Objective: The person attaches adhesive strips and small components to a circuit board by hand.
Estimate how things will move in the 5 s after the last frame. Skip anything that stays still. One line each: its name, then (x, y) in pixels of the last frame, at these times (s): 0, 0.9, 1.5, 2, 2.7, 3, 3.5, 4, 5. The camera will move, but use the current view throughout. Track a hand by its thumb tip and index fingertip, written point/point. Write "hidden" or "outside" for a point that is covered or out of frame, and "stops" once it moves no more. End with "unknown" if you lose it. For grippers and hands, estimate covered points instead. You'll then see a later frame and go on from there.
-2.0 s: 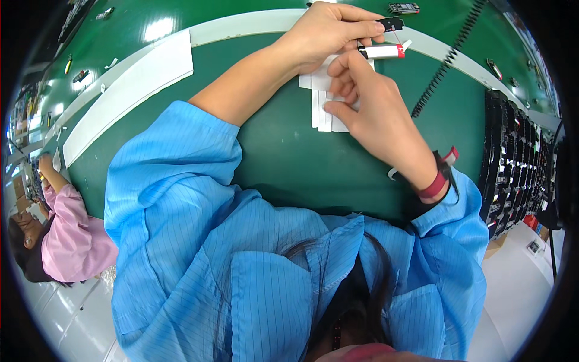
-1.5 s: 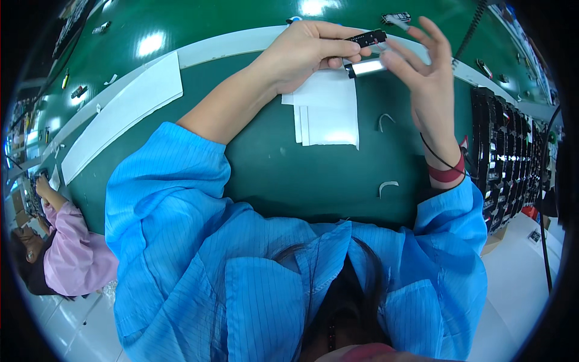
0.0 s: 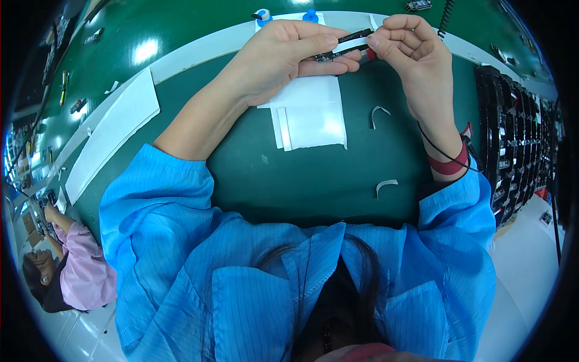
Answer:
black circuit board with wired battery: (346, 45) (357, 80) (363, 59) (362, 55) (344, 37) (346, 42) (339, 31) (352, 45) (356, 45)
small white adhesive strip: (351, 43) (366, 73) (365, 52) (364, 49) hidden hidden hidden hidden hidden
left hand: (338, 35)/(351, 37) (354, 83)/(365, 92) (362, 78)/(367, 49) (359, 70)/(366, 43) (337, 31)/(360, 34) (342, 46)/(356, 43) (332, 30)/(357, 28) (344, 52)/(355, 42) (360, 73)/(366, 55)
right hand: (377, 40)/(383, 25) (387, 65)/(374, 34) (380, 44)/(377, 20) (390, 38)/(380, 18) (395, 33)/(368, 10) (388, 33)/(376, 16) (387, 24)/(360, 14) (368, 36)/(371, 12) (363, 39)/(374, 22)

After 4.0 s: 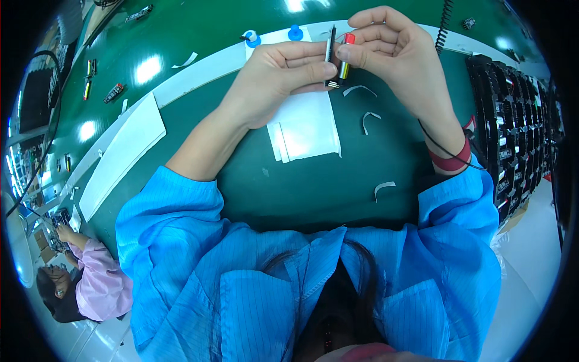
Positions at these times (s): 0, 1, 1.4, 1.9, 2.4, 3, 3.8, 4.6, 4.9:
black circuit board with wired battery: (335, 58) (339, 57) (331, 64) (342, 77) (348, 62) (348, 65) (344, 33) hidden hidden
left hand: (328, 66)/(339, 54) (345, 84)/(351, 66) (334, 74)/(348, 67) (341, 94)/(355, 85) (333, 59)/(358, 66) (343, 73)/(364, 72) (336, 56)/(344, 47) outside (323, 24)/(333, 26)
right hand: (348, 48)/(349, 24) (344, 51)/(354, 32) (358, 42)/(359, 23) (359, 51)/(353, 39) (366, 37)/(354, 18) (353, 44)/(348, 21) (370, 20)/outside (345, 37)/(339, 30) (297, 138)/(281, 119)

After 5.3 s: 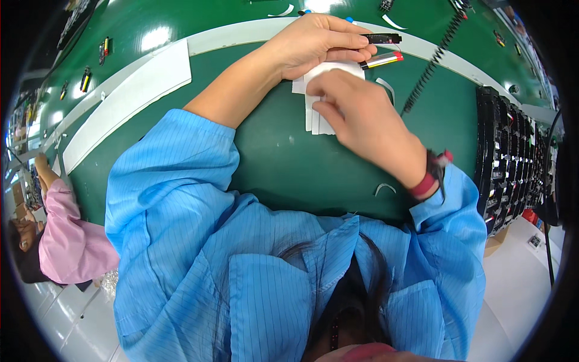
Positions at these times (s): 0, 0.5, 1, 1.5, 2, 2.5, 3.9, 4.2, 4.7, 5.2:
black circuit board with wired battery: (378, 40) (379, 45) (373, 45) (373, 49) (372, 52) (373, 52) (384, 65) (383, 64) (382, 64) (379, 50)
small white adhesive strip: (308, 113) (392, 39) (382, 46) (381, 48) (380, 50) (382, 49) (391, 58) (389, 62) (388, 60) hidden
left hand: (365, 38)/(372, 40) (364, 36)/(375, 45) (362, 29)/(375, 42) (362, 35)/(376, 43) (362, 41)/(373, 50) (366, 44)/(376, 48) (383, 78)/(388, 55) (378, 80)/(385, 52) (382, 78)/(384, 55) (375, 41)/(393, 42)
right hand: (326, 109)/(321, 97) (422, 49)/(421, 33) (412, 48)/(413, 39) (408, 50)/(414, 47) (403, 49)/(413, 47) (396, 48)/(407, 38) (406, 54)/(408, 30) (404, 59)/(407, 37) (409, 52)/(410, 38) (453, 42)/(452, 34)

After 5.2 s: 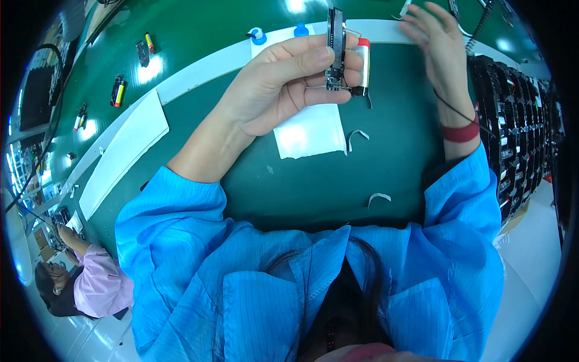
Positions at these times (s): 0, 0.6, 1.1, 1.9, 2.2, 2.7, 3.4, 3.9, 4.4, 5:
black circuit board with wired battery: (337, 50) (327, 56) (345, 68) (346, 70) (333, 69) (339, 80) outside outside stops
short white backing sheet: (306, 118) (306, 118) (306, 118) (306, 118) (306, 118) (306, 118) (306, 118) (306, 118) (279, 173) (421, 234)
left hand: (320, 47)/(349, 37) (319, 54)/(343, 51) (335, 76)/(346, 65) (340, 78)/(349, 66) (335, 71)/(348, 67) (342, 101)/(352, 80) outside (314, 162)/(324, 114) (250, 112)/(254, 104) (333, 39)/outside
right hand: (425, 13)/(423, 3) (373, 50)/(342, 24) (357, 55)/(355, 25) (350, 53)/(355, 31) (360, 41)/(362, 25) (360, 57)/(359, 48) (340, 46)/(339, 38) (246, 21)/(256, 8) (380, 45)/(391, 30) (425, 247)/(422, 237)

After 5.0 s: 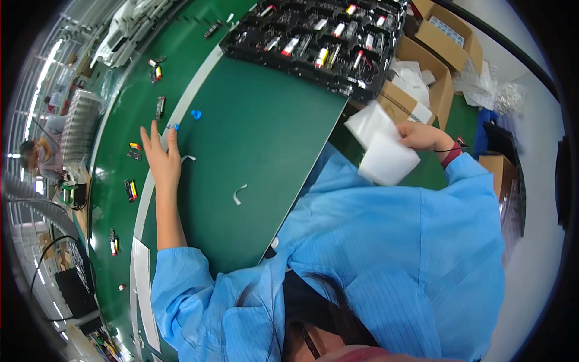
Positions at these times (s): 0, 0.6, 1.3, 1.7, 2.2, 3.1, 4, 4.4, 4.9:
blue magnetic pin with tape scrap: (175, 127) (175, 127) (175, 127) (175, 127) (175, 127) (175, 127) hidden hidden (165, 156)
long white adhesive strip sheet: (141, 276) (141, 276) (163, 269) (167, 280) (173, 279) (182, 279) (131, 220) (156, 200) (169, 205)
left hand: (174, 132)/(158, 124) (252, 146)/(236, 127) (170, 285)/(164, 288) (160, 309)/(147, 304) (151, 303)/(152, 301) (156, 310)/(159, 309) (141, 311)/(134, 308) (168, 239)/(147, 228) (179, 241)/(161, 222)
right hand: (394, 147)/(386, 145) (280, 62)/(275, 62) (185, 261)/(181, 250) (171, 295)/(149, 278) (157, 307)/(160, 295) (162, 312)/(161, 305) (82, 255)/(87, 251) (144, 151)/(150, 150) (169, 156)/(173, 145)

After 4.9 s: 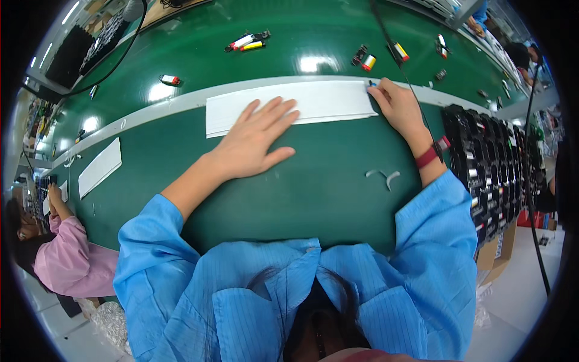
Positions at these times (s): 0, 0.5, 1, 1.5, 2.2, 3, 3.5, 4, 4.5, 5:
black circuit board with wired battery: (242, 42) (242, 42) (242, 42) (242, 42) (242, 42) (308, 35) (347, 19) (360, 91) (353, 71) (353, 121)
blue magnetic pin with tape scrap: (372, 87) (391, 90) (246, 86) (243, 82) stops
blue magnetic pin: hidden hidden hidden (273, 74) (369, 79) (371, 81) (371, 81) hidden hidden hidden
left hand: (284, 148)/(295, 112) (297, 150)/(304, 111) (305, 149)/(309, 113) (302, 150)/(307, 111) (293, 153)/(306, 112) (311, 40)/(309, 31) (347, 26)/(350, 23) (346, 102)/(347, 90) (337, 78)/(343, 74) (345, 117)/(353, 120)
right hand: (371, 90)/(382, 91) (394, 83)/(400, 84) (253, 79)/(257, 74) (276, 82)/(284, 78) (365, 83)/(371, 84) (337, 106)/(341, 107) (336, 96)/(338, 101) (364, 86)/(358, 77) (358, 91)/(360, 72) (363, 88)/(353, 82)

